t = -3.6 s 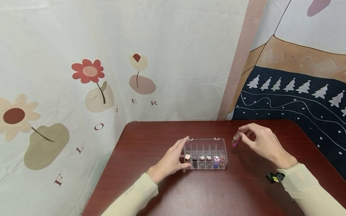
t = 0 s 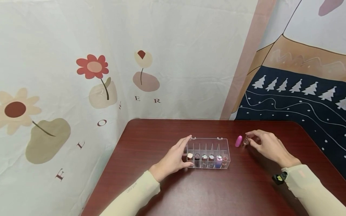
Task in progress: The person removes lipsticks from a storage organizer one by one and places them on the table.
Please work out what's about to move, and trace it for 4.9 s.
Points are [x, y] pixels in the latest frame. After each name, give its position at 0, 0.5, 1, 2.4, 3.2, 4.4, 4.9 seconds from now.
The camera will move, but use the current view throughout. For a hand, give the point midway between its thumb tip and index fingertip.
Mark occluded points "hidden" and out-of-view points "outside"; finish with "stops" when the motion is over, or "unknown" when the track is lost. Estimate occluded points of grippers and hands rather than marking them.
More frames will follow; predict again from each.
right hand: [243, 139] [244, 137] [240, 137] [200, 149] [187, 156] stops

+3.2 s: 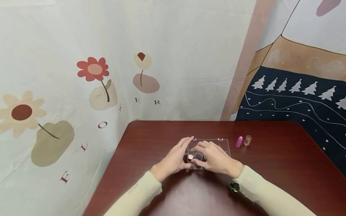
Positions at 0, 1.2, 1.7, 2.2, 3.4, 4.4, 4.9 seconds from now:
slim brown lipstick with gold top: [190, 160] [190, 160] [193, 160] [193, 158] [194, 155] [202, 147] [211, 144]
right hand: [187, 157] [186, 160] [187, 159] [187, 157] [189, 152] [199, 145] [208, 142]

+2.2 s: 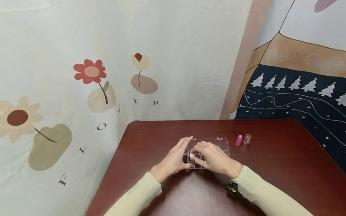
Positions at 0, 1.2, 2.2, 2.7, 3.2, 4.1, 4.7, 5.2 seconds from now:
slim brown lipstick with gold top: [192, 158] [193, 156] [201, 147] [210, 144] [226, 139] [240, 131] [250, 129] [256, 129]
right hand: [186, 157] [188, 152] [198, 145] [207, 142] [221, 136] [238, 128] [249, 126] [254, 125]

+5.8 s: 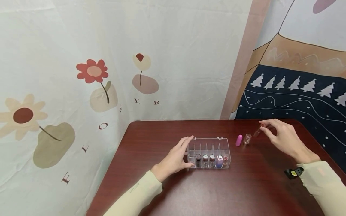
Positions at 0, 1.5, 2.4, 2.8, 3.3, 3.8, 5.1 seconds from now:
slim brown lipstick with gold top: [258, 131] [255, 139] stops
right hand: [257, 127] [251, 135] [249, 137] [250, 136] [247, 134] [239, 137] [206, 151]

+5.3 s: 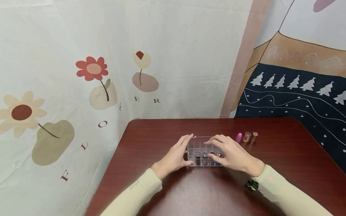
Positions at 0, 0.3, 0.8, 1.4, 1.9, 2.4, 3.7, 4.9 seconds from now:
black lipstick: [198, 158] [198, 158] [198, 158] [198, 158] [198, 158] [199, 156] [201, 150] [214, 143]
right hand: [203, 150] [199, 153] [195, 155] [192, 156] [191, 156] [192, 153] [196, 147] [212, 141]

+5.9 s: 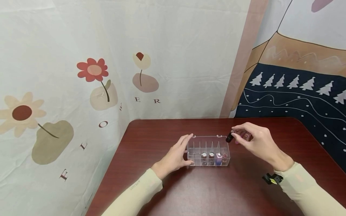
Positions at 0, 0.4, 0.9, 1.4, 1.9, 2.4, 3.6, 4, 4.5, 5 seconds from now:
black lipstick: [230, 137] [239, 133] [249, 130] [255, 129] [262, 128] [267, 128] [263, 136] [261, 139] stops
right hand: [229, 134] [237, 129] [249, 127] [256, 125] [263, 123] [268, 123] [262, 132] [259, 133] [258, 135] [257, 135]

